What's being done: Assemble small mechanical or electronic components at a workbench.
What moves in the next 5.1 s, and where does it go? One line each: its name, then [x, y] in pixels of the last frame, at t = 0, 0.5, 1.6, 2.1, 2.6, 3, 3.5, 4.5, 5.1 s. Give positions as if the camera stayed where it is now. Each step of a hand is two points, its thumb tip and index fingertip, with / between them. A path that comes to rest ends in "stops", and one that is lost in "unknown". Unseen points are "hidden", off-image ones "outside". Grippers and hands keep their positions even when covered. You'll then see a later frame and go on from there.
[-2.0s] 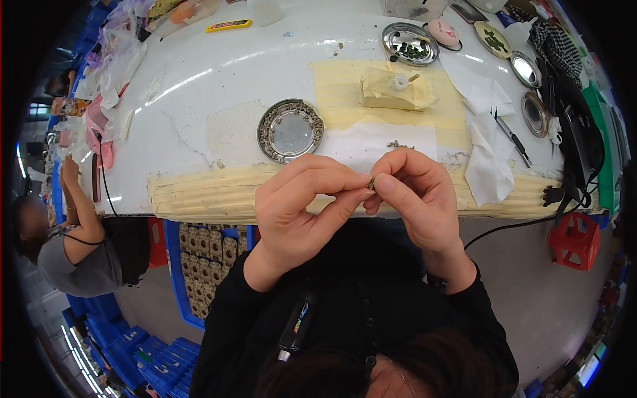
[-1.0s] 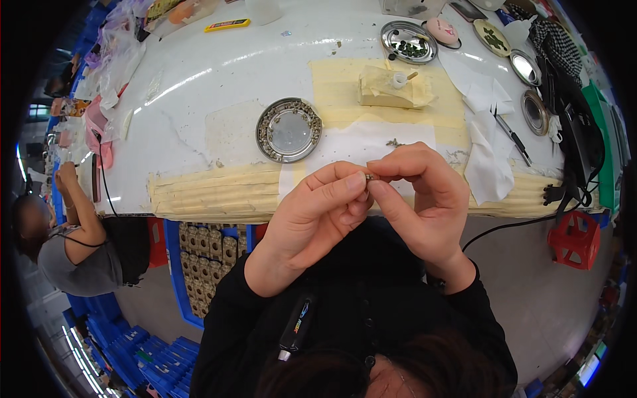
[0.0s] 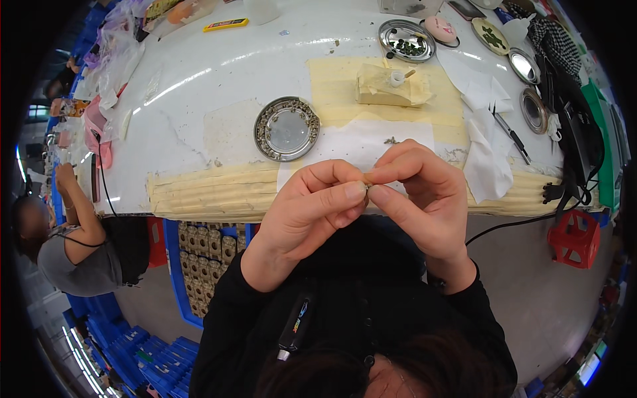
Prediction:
left hand: [350, 186]/[360, 186] [352, 191]/[356, 189] [347, 178]/[361, 176] [347, 177]/[359, 176] [347, 178]/[357, 175] [356, 189]/[361, 174] [356, 191]/[357, 176] stops
right hand: [375, 195]/[374, 182] [375, 198]/[372, 184] [370, 185]/[379, 175] [369, 184]/[375, 174] [368, 182]/[376, 172] [373, 183]/[378, 170] [371, 181]/[372, 169] stops

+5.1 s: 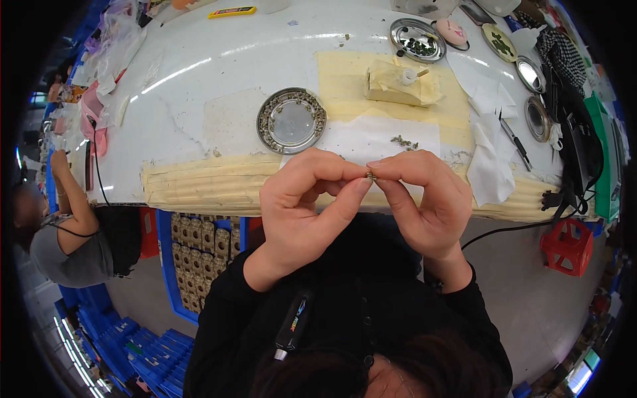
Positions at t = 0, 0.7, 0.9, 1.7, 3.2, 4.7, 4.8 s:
small brass-colored metal assembly: [370, 176] [370, 176] [372, 175] [375, 174] [367, 163] [372, 173] [373, 173]
left hand: [360, 186]/[360, 171] [350, 163]/[359, 179] [351, 164]/[361, 181] [361, 179]/[363, 162] [355, 171]/[354, 159] [355, 177]/[364, 163] [356, 177]/[364, 164]

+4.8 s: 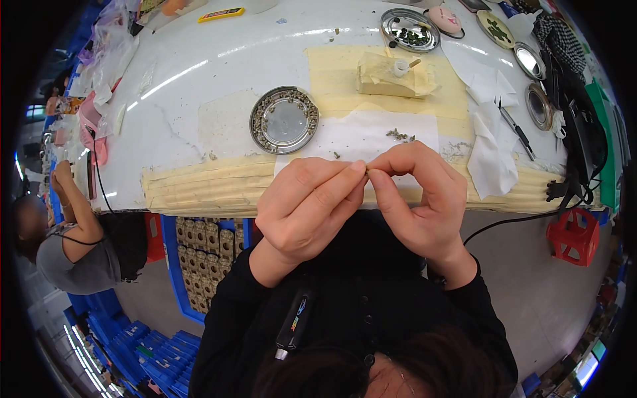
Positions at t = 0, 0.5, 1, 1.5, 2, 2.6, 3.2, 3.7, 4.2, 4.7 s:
small brass-colored metal assembly: [367, 170] [365, 169] [351, 172] [355, 176] [365, 176] [345, 162] [318, 159] [300, 174] [317, 167] [309, 165]
black tweezers: [498, 102] [498, 102] [498, 102] [498, 102] [498, 102] [498, 102] [498, 102] [505, 120] [584, 131] [566, 167]
white tissue: [492, 153] [492, 153] [492, 153] [492, 153] [492, 153] [492, 153] [489, 152] [517, 109] [481, 187] [481, 187]
left hand: [351, 174]/[357, 161] [352, 173]/[353, 160] [335, 178]/[350, 173] [341, 181]/[354, 176] [349, 179]/[357, 179] [330, 154]/[346, 169] [305, 153]/[320, 159] [288, 173]/[301, 169] [302, 169]/[314, 161] [299, 165]/[313, 159]
right hand: [375, 173]/[382, 169] [373, 174]/[379, 166] [383, 184]/[387, 167] [375, 190]/[381, 174] [379, 188]/[383, 175] [490, 134]/[497, 126] [507, 129]/[499, 113] [540, 106]/[539, 90] [570, 92]/[571, 85] [555, 124]/[540, 96]

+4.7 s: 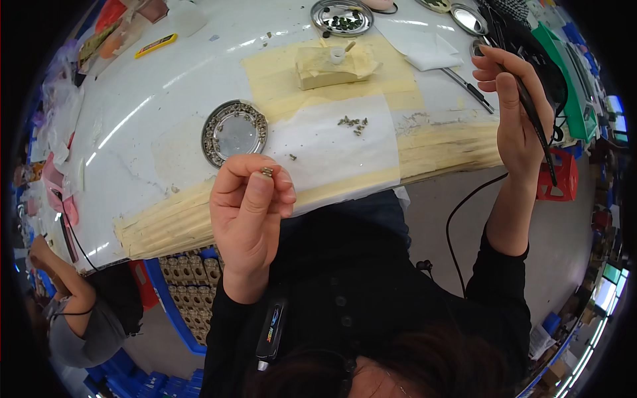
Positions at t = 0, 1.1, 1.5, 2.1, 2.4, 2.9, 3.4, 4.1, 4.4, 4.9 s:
small brass-colored metal assembly: [267, 172] [304, 172] [305, 173] [304, 176] [304, 179] [307, 172] [327, 173] [326, 179] stops
black tweezers: [530, 111] [395, 236] [396, 225] [400, 216] [403, 200] [409, 187] [387, 177] [386, 173] [381, 169] [378, 166]
left hand: [256, 175]/[269, 166] [294, 180]/[300, 166] [296, 181]/[302, 167] [294, 184]/[299, 173] [293, 185]/[301, 174] [301, 179]/[295, 168] [313, 181]/[312, 168] [316, 186]/[314, 172] [314, 184]/[313, 172] [313, 184]/[309, 175]
right hand: [508, 73]/[487, 49] [339, 224]/[328, 185] [339, 219]/[328, 184] [343, 221]/[331, 185] [353, 212]/[351, 184] [364, 193]/[358, 166] [336, 174]/[341, 159] [336, 175]/[339, 161] stops

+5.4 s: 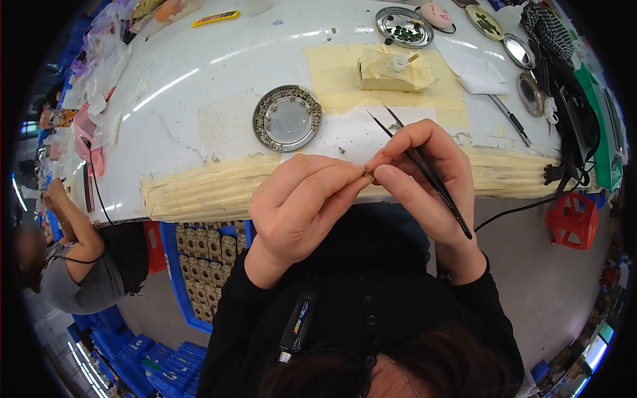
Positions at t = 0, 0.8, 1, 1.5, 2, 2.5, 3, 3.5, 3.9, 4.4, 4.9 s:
small brass-colored metal assembly: [367, 174] [369, 176] [366, 172] [366, 171] [367, 183] [367, 167] [367, 178] [367, 184] [367, 186] [368, 188] [356, 174]
black tweezers: [426, 171] [422, 167] [422, 170] [424, 173] [420, 165] [428, 173] [420, 191] [421, 196] [419, 200] [426, 198] [447, 202]
left hand: [357, 177]/[353, 166] [357, 181]/[359, 166] [350, 179]/[352, 166] [348, 175]/[350, 166] [350, 184]/[355, 172] [348, 179]/[352, 161] [350, 177]/[363, 172] [354, 183]/[364, 177] [353, 185]/[364, 180] [355, 188]/[362, 180] [349, 180]/[347, 165]
right hand: [379, 171]/[386, 154] [380, 171]/[383, 157] [377, 171]/[384, 154] [377, 170]/[384, 152] [380, 175]/[378, 157] [382, 170]/[392, 151] [382, 200]/[385, 180] [383, 207]/[388, 184] [379, 209]/[386, 192] [382, 228]/[390, 186] [410, 220]/[414, 173]

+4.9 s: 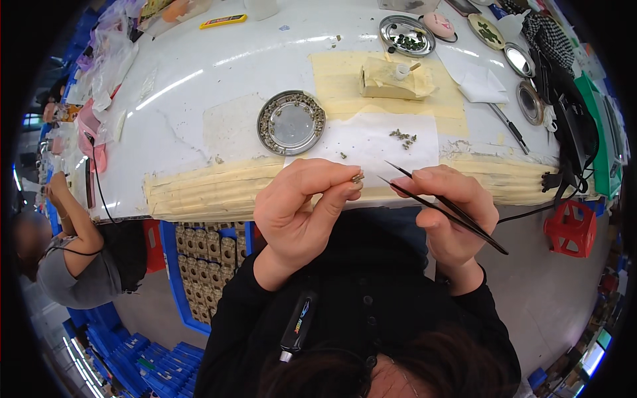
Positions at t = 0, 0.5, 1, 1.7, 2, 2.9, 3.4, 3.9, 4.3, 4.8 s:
small brass-colored metal assembly: [357, 178] [342, 171] [342, 172] [357, 163] [378, 155] [370, 149] [374, 152] [373, 152] [377, 158] [371, 155]
black tweezers: [445, 207] [493, 183] [455, 169] [459, 170] [437, 183] [436, 170] [439, 173] [433, 185] [437, 175] [438, 177]
tiny metal part: hidden hidden hidden [414, 149] [388, 164] [380, 162] [385, 161] [380, 163] stops
left hand: [350, 185]/[348, 169] [336, 180]/[333, 165] [336, 183]/[332, 165] [350, 175]/[349, 155] [370, 171]/[369, 148] [358, 162]/[363, 141] [361, 161]/[369, 144] [366, 164]/[365, 148] [369, 172]/[367, 154] [364, 168]/[362, 151]
right hand: [409, 224]/[413, 178] [490, 174]/[462, 148] [434, 150]/[441, 145] [423, 154]/[434, 149] [394, 171]/[411, 166] [390, 162]/[407, 143] [394, 162]/[409, 153] [390, 169]/[402, 163] [393, 169]/[406, 153] [393, 174]/[409, 162]

